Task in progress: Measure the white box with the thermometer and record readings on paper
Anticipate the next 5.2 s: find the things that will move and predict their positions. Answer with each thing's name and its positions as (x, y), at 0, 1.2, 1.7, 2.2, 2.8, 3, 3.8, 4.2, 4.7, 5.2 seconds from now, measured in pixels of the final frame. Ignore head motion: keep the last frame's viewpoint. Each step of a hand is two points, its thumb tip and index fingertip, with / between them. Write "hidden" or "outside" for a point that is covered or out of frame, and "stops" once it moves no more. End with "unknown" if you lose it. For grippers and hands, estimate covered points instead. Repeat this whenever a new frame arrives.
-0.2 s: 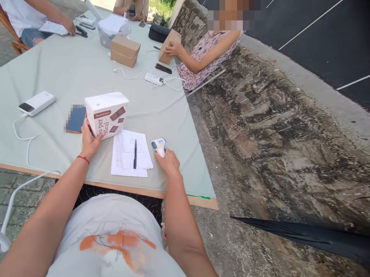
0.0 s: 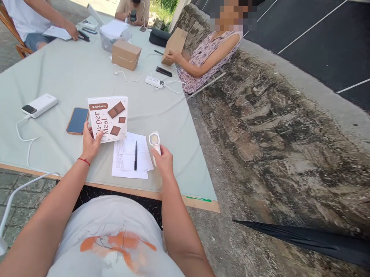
white and blue infrared thermometer: (156, 144) (122, 148) (142, 148) (160, 148) (163, 154) stops
left hand: (102, 132)/(90, 120) (108, 136)/(100, 124) (104, 135)/(88, 120) (103, 132)/(89, 118) (118, 150)/(118, 147) (120, 155)/(120, 151) (122, 158)/(121, 155) stops
right hand: (151, 148)/(152, 148) (119, 150)/(119, 153) (134, 154)/(135, 150) (156, 153)/(162, 148) (134, 150)/(139, 142) (139, 150)/(134, 144) (128, 155)/(127, 155) stops

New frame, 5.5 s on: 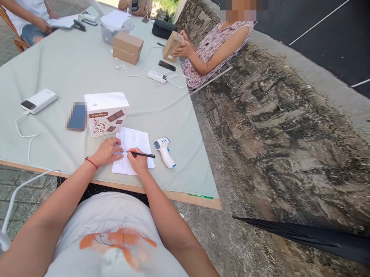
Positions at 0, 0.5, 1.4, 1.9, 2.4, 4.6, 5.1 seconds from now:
left hand: (123, 155)/(122, 152) (123, 156)/(122, 152) (115, 143)/(110, 145) (105, 131)/(90, 115) (101, 129)/(91, 119) unknown
right hand: (129, 153)/(128, 153) (129, 153)/(128, 153) (139, 149)/(136, 145) (157, 150)/(163, 143) unknown

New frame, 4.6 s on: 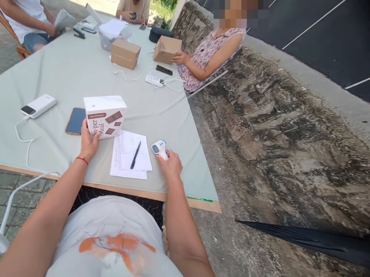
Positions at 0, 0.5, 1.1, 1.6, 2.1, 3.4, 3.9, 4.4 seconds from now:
black pen: (136, 155) (136, 156) (156, 153) (140, 157) (139, 158) stops
right hand: (157, 155)/(164, 150) (143, 152)/(137, 148) (140, 151)/(141, 151) (128, 156)/(128, 156) stops

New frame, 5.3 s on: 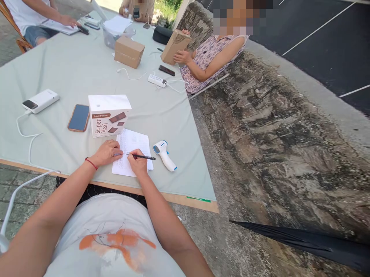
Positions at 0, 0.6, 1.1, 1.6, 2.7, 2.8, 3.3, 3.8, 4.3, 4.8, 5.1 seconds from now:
white Super Meal box: (109, 115) (109, 115) (109, 115) (109, 113) (118, 123) (118, 123) (113, 119) (108, 115) stops
white and blue infrared thermometer: (164, 155) (164, 155) (164, 155) (160, 151) (126, 147) (126, 147) (137, 148) (158, 146) (161, 148) (161, 155) (161, 155)
black pen: (141, 156) (142, 156) (138, 153) (139, 151) (139, 151) (139, 151) (139, 151) (139, 151) (139, 151) (138, 148) (150, 157)
left hand: (122, 155)/(121, 155) (122, 155)/(121, 155) (98, 131)/(90, 129) (107, 131)/(90, 115) (111, 135)/(105, 122) (111, 135)/(105, 122) (107, 134)/(95, 118) (105, 132)/(91, 116) (107, 138)/(105, 130) (121, 155)/(120, 150) (121, 156)/(120, 151)
right hand: (130, 155)/(130, 156) (131, 155)/(131, 156) (144, 149)/(135, 143) (159, 158)/(163, 153) (122, 151)/(121, 154) (122, 151)/(121, 154) (129, 154)/(128, 153) (148, 152)/(149, 149) (150, 152)/(147, 149) (142, 153)/(141, 153) (133, 153)/(133, 152)

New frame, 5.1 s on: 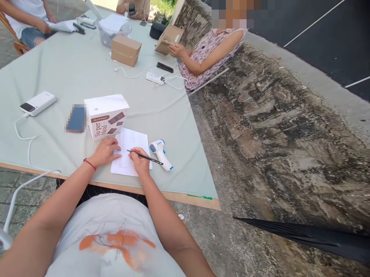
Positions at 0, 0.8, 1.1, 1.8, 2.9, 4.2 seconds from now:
black pen: (145, 157) (137, 157) (138, 157) (138, 157) (140, 157) (132, 151)
left hand: (121, 156)/(119, 151) (120, 156)/(120, 153) (120, 156)/(120, 153) (120, 156)/(120, 153) (120, 156)/(120, 153) (104, 133)/(87, 119)
right hand: (133, 152)/(132, 152) (128, 155)/(127, 155) (128, 155)/(127, 155) (128, 155)/(128, 156) (130, 155)/(130, 155) (153, 152)/(156, 151)

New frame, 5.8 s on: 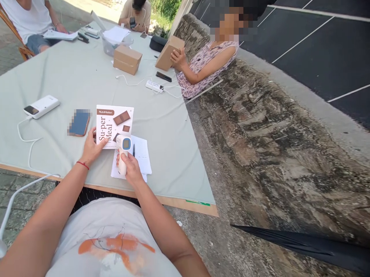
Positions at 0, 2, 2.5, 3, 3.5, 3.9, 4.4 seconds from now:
white Super Meal box: (114, 126) (107, 121) stops
white and blue infrared thermometer: (124, 151) (158, 158) stops
black pen: (134, 152) hidden (143, 163) stops
left hand: (108, 140)/(98, 128) (120, 173)/(122, 157) (121, 167)/(122, 160) stops

